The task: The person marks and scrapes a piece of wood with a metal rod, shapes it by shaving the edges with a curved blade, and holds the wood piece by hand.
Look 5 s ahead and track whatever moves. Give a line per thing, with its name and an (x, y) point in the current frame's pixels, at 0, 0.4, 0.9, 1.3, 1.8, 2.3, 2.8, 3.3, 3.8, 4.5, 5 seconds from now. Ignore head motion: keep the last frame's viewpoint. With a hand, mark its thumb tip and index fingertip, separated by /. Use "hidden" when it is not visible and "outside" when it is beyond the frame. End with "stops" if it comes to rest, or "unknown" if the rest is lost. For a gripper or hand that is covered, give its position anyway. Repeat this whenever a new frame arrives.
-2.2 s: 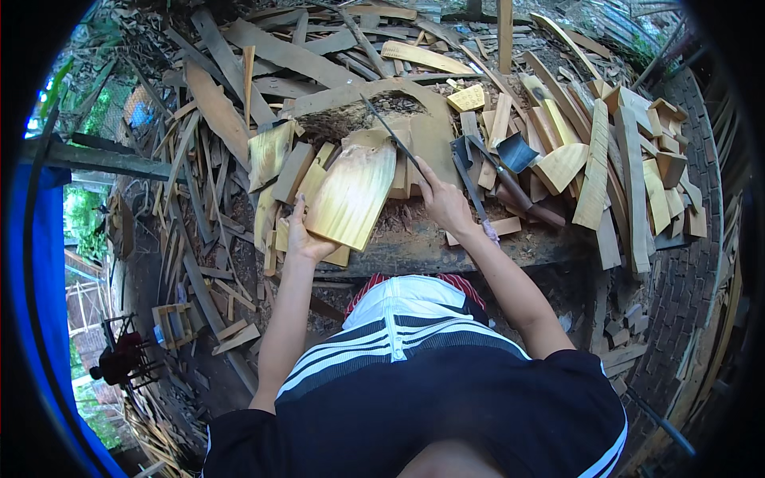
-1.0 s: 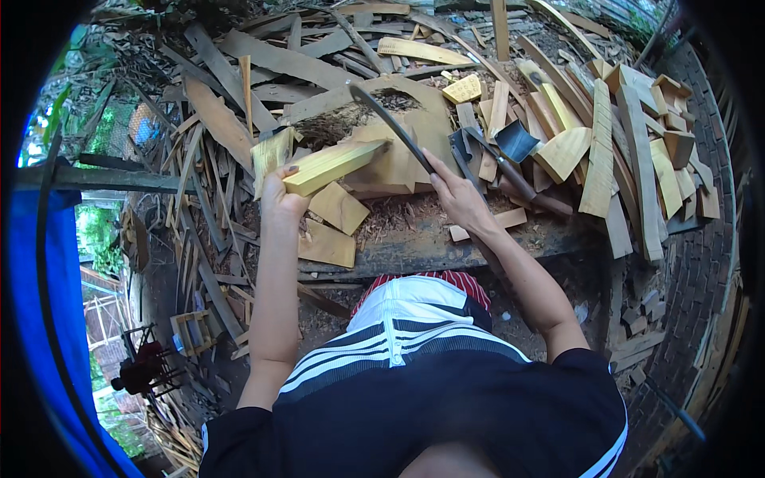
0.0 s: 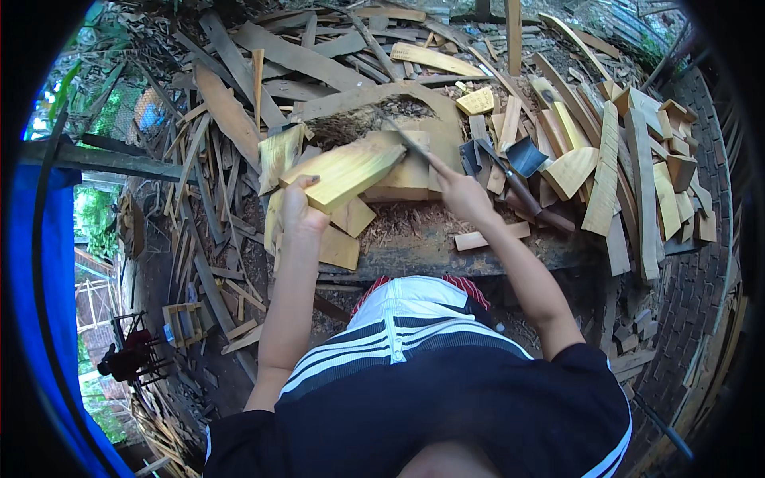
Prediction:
thick yellow wood slab: (344, 172) (341, 176) (349, 179) (348, 180) (345, 182) stops
long-handled curved blade: (433, 161) (430, 136) (426, 137) (425, 171) (423, 169) (424, 122) (422, 147) (417, 170) (421, 121) (418, 167) (409, 124)
left hand: (312, 176)/(314, 166) (319, 182)/(310, 161) (347, 187)/(322, 160) (341, 188)/(320, 163) unknown
right hand: (442, 177)/(434, 152) (431, 159)/(427, 132) (428, 156)/(426, 122) (429, 178)/(426, 154) (428, 179)/(423, 152) (430, 149)/(430, 109) (424, 160)/(419, 129) (425, 183)/(419, 153) (426, 148)/(424, 108) (424, 175)/(419, 143) (418, 154)/(413, 116)

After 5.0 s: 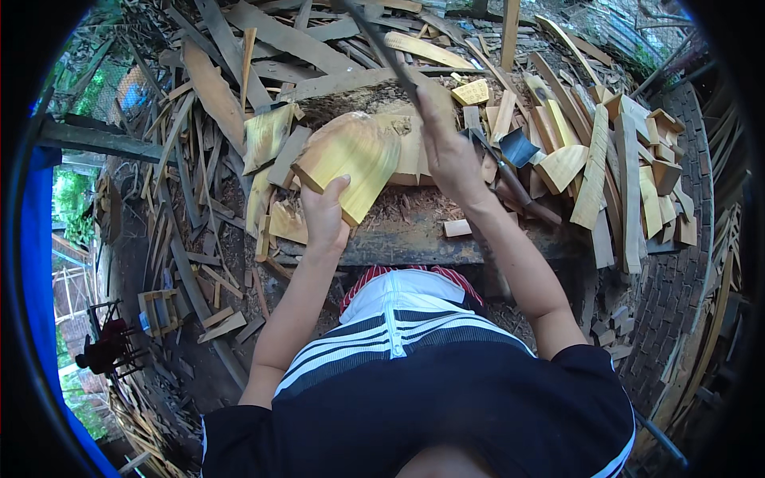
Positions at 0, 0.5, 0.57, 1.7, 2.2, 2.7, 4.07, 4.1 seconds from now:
long-handled curved blade: (420, 105) (424, 108) (427, 103) (421, 109) (423, 133) (423, 152) (426, 141) (427, 133)
left hand: (348, 179)/(330, 151) (338, 186)/(326, 162) (337, 185)/(325, 162) (341, 186)/(324, 163) (342, 185)/(325, 162) (343, 186)/(326, 163) (329, 188)/(326, 173) (329, 189)/(327, 174)
right hand: (426, 136)/(425, 98) (424, 130)/(424, 90) (423, 129)/(424, 87) (424, 127)/(425, 88) (426, 144)/(426, 115) (425, 156)/(422, 132) (429, 151)/(427, 123) (430, 146)/(429, 119)

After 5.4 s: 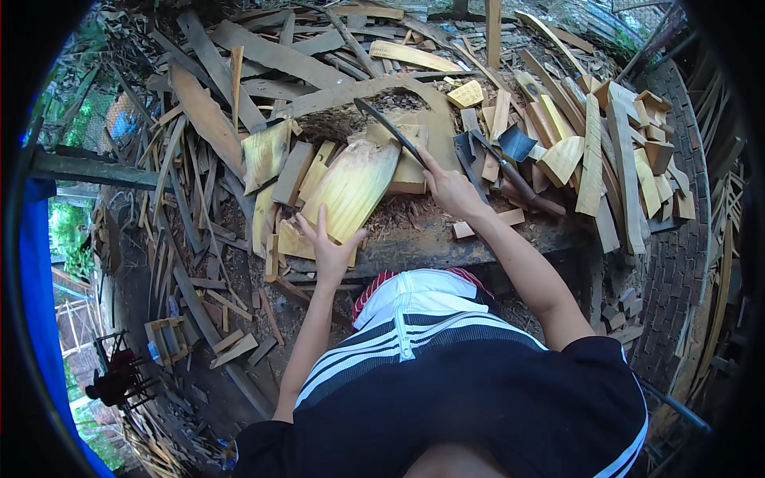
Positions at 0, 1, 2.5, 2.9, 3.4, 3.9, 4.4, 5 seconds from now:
thick yellow wood slab: (351, 190) (367, 156) (345, 177) (346, 171) (348, 160) (349, 160) (350, 161) (349, 167)
long-handled curved blade: (421, 161) (440, 153) (423, 162) (444, 157) (424, 159) (434, 161) (426, 149) (426, 149)
left hand: (354, 231)/(313, 205) (355, 173)/(351, 150) (329, 183)/(320, 172) (334, 191)/(321, 182) (340, 186)/(327, 179) (333, 180)/(325, 164) (338, 184)/(333, 179) (338, 189)/(331, 177)
right hand: (427, 174)/(423, 144) (439, 160)/(437, 131) (427, 169)/(420, 146) (426, 175)/(435, 134) (414, 176)/(425, 146) (435, 170)/(437, 141) (433, 161)/(429, 130) (436, 163)/(430, 132)

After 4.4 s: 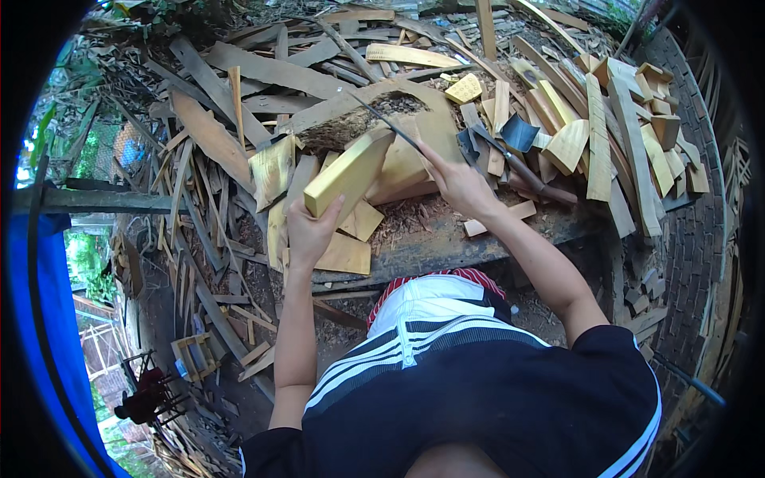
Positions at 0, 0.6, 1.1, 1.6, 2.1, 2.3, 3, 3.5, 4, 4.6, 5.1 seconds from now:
thick yellow wood slab: (350, 173) (349, 179) (350, 165) (351, 195) (367, 192) (355, 184) (346, 187) (348, 179) (350, 184) (337, 187) (340, 197)
long-handled curved blade: (424, 153) (425, 153) (434, 132) (447, 172) (434, 171) (425, 170) (409, 108) (423, 76) (414, 125) (416, 153) (413, 169)
left hand: (340, 197)/(336, 193) (340, 203)/(334, 192) (344, 188)/(334, 181) (321, 212)/(321, 204) (320, 218)/(339, 209) (302, 205)/(308, 189) (339, 217)/(330, 203) (338, 212)/(332, 201) (344, 218)/(336, 206) (331, 213)/(321, 203) (321, 211)/(321, 200)
right hand: (433, 165)/(425, 133) (436, 166)/(426, 135) (438, 148)/(432, 110) (445, 186)/(444, 157) (438, 185)/(429, 156) (431, 179)/(422, 153) (419, 135)/(409, 100) (427, 95)/(416, 53) (422, 135)/(410, 105) (424, 158)/(415, 134) (421, 177)/(410, 152)

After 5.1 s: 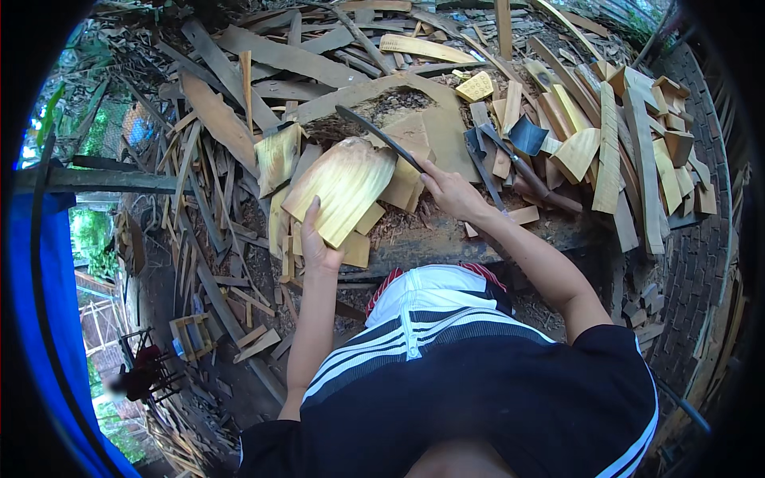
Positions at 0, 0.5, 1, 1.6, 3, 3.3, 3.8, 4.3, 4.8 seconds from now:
thick yellow wood slab: (342, 189) (357, 199) (362, 194) (367, 193) (375, 189) (375, 192) (368, 170) (357, 174) (359, 173)
long-handled curved blade: (417, 166) (422, 155) (417, 115) (423, 127) (438, 154) (450, 166) (431, 151) (431, 163) (434, 158)
left hand: (321, 203)/(323, 191) (341, 219)/(346, 207) (349, 220)/(354, 208) (355, 218)/(358, 205) (363, 215)/(368, 204) (366, 217)/(374, 208) (359, 190)/(366, 184) (356, 208)/(306, 199) (346, 212)/(362, 186)
right hand: (424, 174)/(415, 149) (434, 164)/(424, 132) (428, 149)/(420, 112) (432, 156)/(428, 122) (441, 164)/(436, 140) (430, 192)/(447, 146) (413, 183)/(436, 130) (431, 171)/(430, 143) (432, 165)/(433, 152)

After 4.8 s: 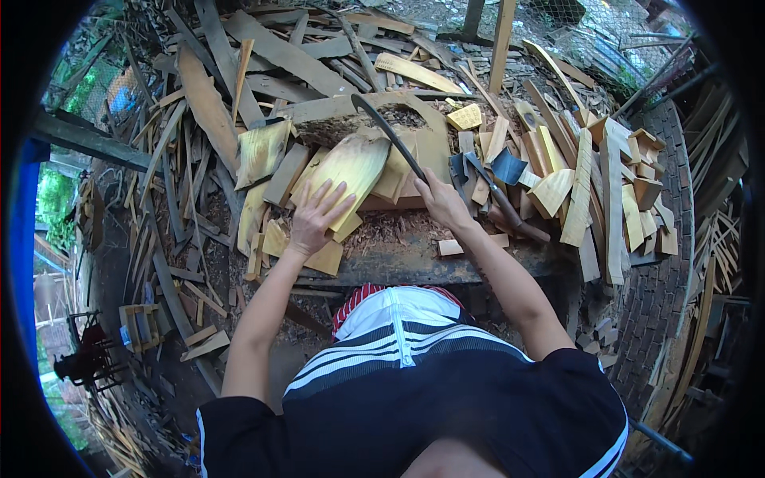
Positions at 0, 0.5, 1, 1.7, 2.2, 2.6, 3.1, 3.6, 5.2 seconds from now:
thick yellow wood slab: (347, 179) (343, 168) (337, 171) (337, 173) (340, 175) (346, 177) (342, 189) (334, 176) (375, 163)
long-handled curved blade: (421, 176) (422, 163) (416, 176) (415, 176) (412, 177) (423, 169) (430, 111) (407, 145) (438, 173)
left hand: (326, 216)/(348, 192) (327, 186)/(323, 164) (320, 185)/(316, 176) (320, 193)/(313, 178) (321, 198)/(313, 181) (329, 206)/(320, 190) (329, 222)/(318, 209) (320, 206)/(312, 194) (367, 177)/(360, 155)
right hand: (418, 182)/(420, 170) (427, 171)/(426, 145) (422, 185)/(418, 161) (422, 180)/(419, 156) (416, 181)/(411, 161) (427, 175)/(423, 152) (432, 131)/(431, 95) (413, 152)/(405, 134) (437, 172)/(433, 142)

